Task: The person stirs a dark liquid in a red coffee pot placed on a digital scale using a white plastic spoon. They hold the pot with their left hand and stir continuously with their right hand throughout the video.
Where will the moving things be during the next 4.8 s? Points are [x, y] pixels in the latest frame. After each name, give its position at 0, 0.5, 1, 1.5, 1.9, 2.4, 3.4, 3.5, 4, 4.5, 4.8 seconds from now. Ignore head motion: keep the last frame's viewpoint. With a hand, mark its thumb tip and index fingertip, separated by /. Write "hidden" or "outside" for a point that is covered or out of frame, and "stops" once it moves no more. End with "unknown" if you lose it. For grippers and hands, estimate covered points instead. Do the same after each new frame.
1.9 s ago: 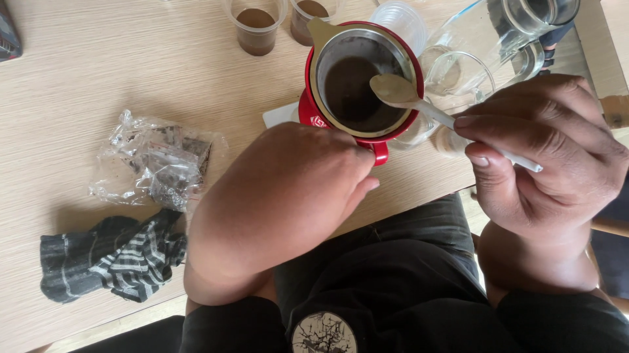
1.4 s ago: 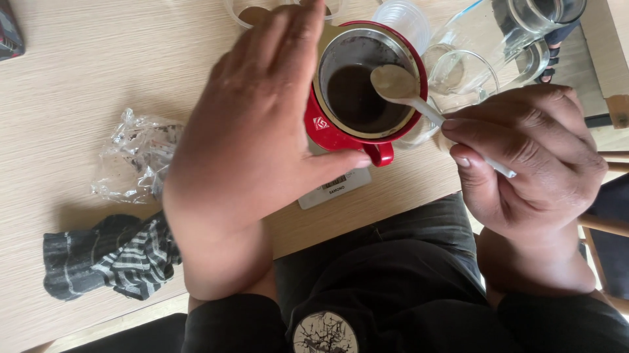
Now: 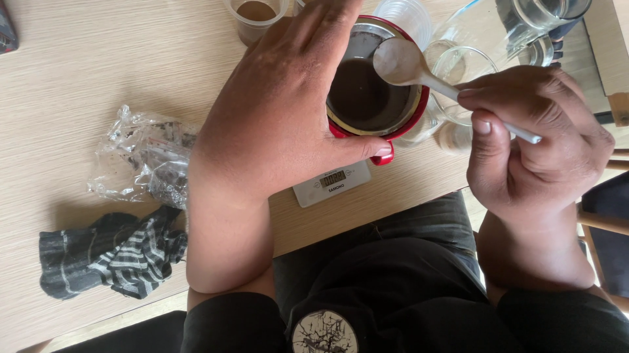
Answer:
white plastic spoon: [438, 85] [441, 100] [438, 102] [432, 99] [432, 89] [427, 83] [406, 105] [405, 109] [413, 122] [420, 93] [411, 109]
left hand: [390, 160]/outside [389, 164]/outside [390, 164]/outside [390, 163]/outside [391, 164]/outside [393, 167]/outside [391, 171]/outside [390, 171]/[368, 2] [385, 172]/[369, 0] [391, 179]/outside [389, 176]/outside
right hand: [485, 112]/[471, 99] [484, 130]/[472, 115] [471, 145]/[456, 124] [463, 141]/[448, 119] [469, 124]/[454, 106] [473, 117]/[455, 102] [455, 147]/[432, 124] [452, 154]/[431, 132] [475, 155]/[450, 144] [475, 120]/[451, 111] [467, 133]/[442, 126]

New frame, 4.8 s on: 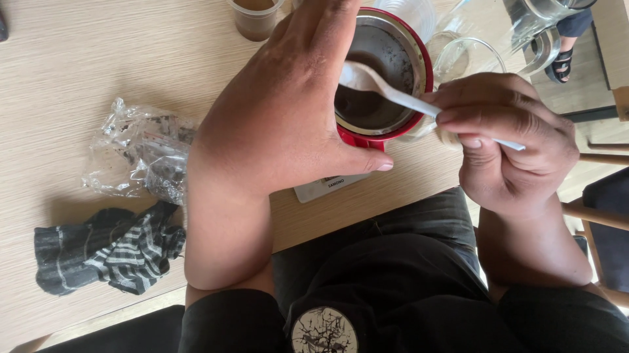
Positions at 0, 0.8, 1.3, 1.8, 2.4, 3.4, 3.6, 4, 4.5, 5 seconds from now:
white plastic spoon: [415, 103] [418, 102] [432, 78] [416, 90] [432, 89] [419, 65] [418, 73] [424, 86] [436, 58] [407, 89]
left hand: [391, 172]/outside [392, 196]/outside [373, 155]/outside [369, 162]/outside [343, 156]/outside [343, 150]/outside [340, 150]/outside [333, 141]/[334, 9] [327, 136]/outside [325, 132]/outside
right hand: [474, 128]/[447, 120] [476, 126]/[451, 121] [494, 102]/[475, 95] [476, 109]/[449, 104] [492, 110]/[474, 106] [489, 66]/[463, 61] [490, 75]/[467, 71] [493, 83]/[471, 84] [505, 65]/[486, 59] [461, 115]/[440, 107]

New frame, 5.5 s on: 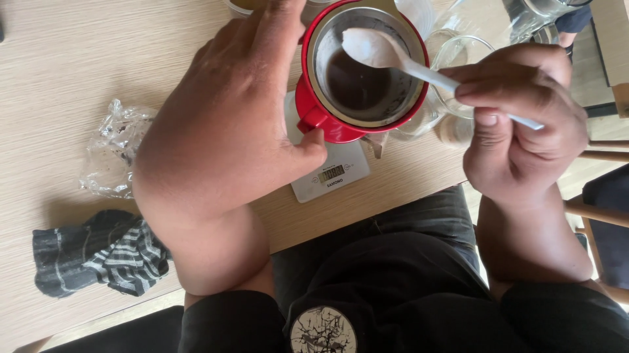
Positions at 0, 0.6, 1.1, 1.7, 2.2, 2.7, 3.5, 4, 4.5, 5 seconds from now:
white plastic spoon: [430, 76] [407, 98] [411, 80] [430, 79] [410, 98] [418, 77] [417, 78] [426, 94] [423, 102] [427, 65]
metal mesh coffee filter: [366, 64] [360, 65] [364, 67] [360, 77] stops
left hand: [306, 130]/outside [280, 98]/[296, 26] [283, 91]/[300, 20] [266, 74]/[295, 33] [277, 65]/[292, 34] [275, 58]/[287, 42] [275, 61]/[290, 35] [274, 61]/[289, 34] [270, 61]/[287, 30] [267, 64]/[284, 30]
right hand: [487, 101]/[467, 93] [468, 118]/[446, 114] [476, 98]/[454, 94] [498, 92]/[480, 94] [476, 108]/[456, 110] [487, 90]/[462, 86] [485, 84]/[463, 80] [493, 92]/[475, 98] [487, 101]/[471, 106] [495, 63]/[471, 62]

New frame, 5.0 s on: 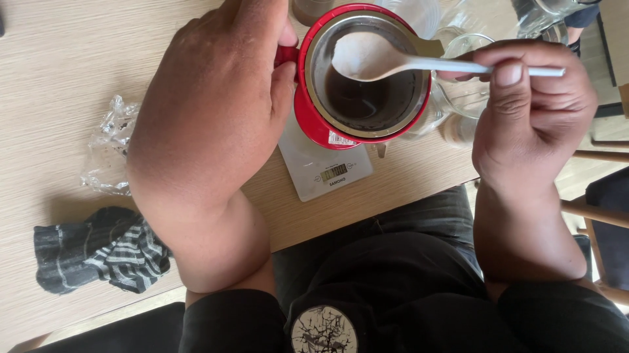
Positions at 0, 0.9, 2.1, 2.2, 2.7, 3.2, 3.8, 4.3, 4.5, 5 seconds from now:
white plastic spoon: [434, 64] [425, 67] [439, 71] [434, 70] [412, 91] [465, 119] [490, 59] [473, 80] [474, 70] [456, 85]
left hand: [271, 62]/[289, 27] [278, 69]/[291, 36] [279, 69]/[289, 42] [277, 73]/[289, 45] [278, 67]/[289, 42] [279, 70]/[290, 46] [320, 120]/outside [328, 143]/[318, 114] [324, 143]/[316, 113] [326, 148]/[317, 110]
right hand: [506, 63]/[480, 61] [501, 56]/[470, 61] [521, 78]/[504, 76] [507, 88]/[485, 82] [478, 113]/[454, 108] [534, 143]/[514, 139] [590, 75]/[543, 64] [542, 95]/[510, 89] [547, 85]/[513, 78] [509, 91]/[485, 86]

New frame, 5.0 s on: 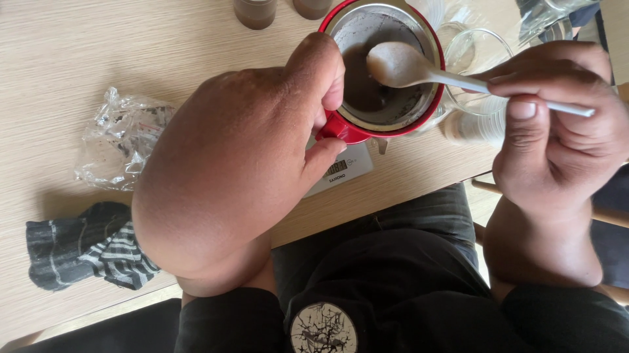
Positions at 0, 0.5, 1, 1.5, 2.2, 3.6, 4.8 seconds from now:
white plastic spoon: [462, 81] [491, 74] [444, 76] [427, 88] [416, 102] [455, 94] [445, 116]
left hand: [328, 144]/[321, 105] [327, 143]/[321, 104] [331, 144]/[322, 105] [375, 161]/[331, 25] [403, 128]/[360, 15] [375, 134]/outside [423, 127]/outside
right hand: [517, 88]/[492, 82] [560, 94]/[525, 85] [491, 107]/[470, 95] [456, 141]/[438, 115] [436, 159]/[419, 132] [503, 117]/[489, 102] [465, 168]/[451, 138]

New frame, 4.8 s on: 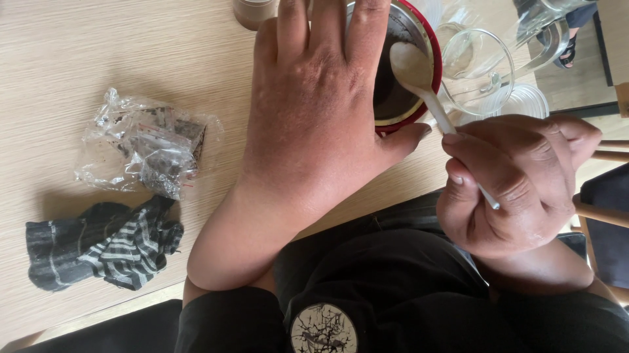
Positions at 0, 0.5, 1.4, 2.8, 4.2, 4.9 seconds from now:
white plastic spoon: [438, 114] [432, 122] [440, 116] [395, 103] [419, 94] [430, 76]
left hand: [419, 125]/outside [412, 155]/outside [405, 150]/outside [399, 140]/[335, 11] [398, 145]/outside [400, 143]/[335, 4]
right hand: [458, 165]/[446, 136] [457, 175]/[445, 153] [465, 169]/[449, 139] [426, 159]/[402, 132] [454, 139]/[429, 119] [477, 107]/[456, 93]

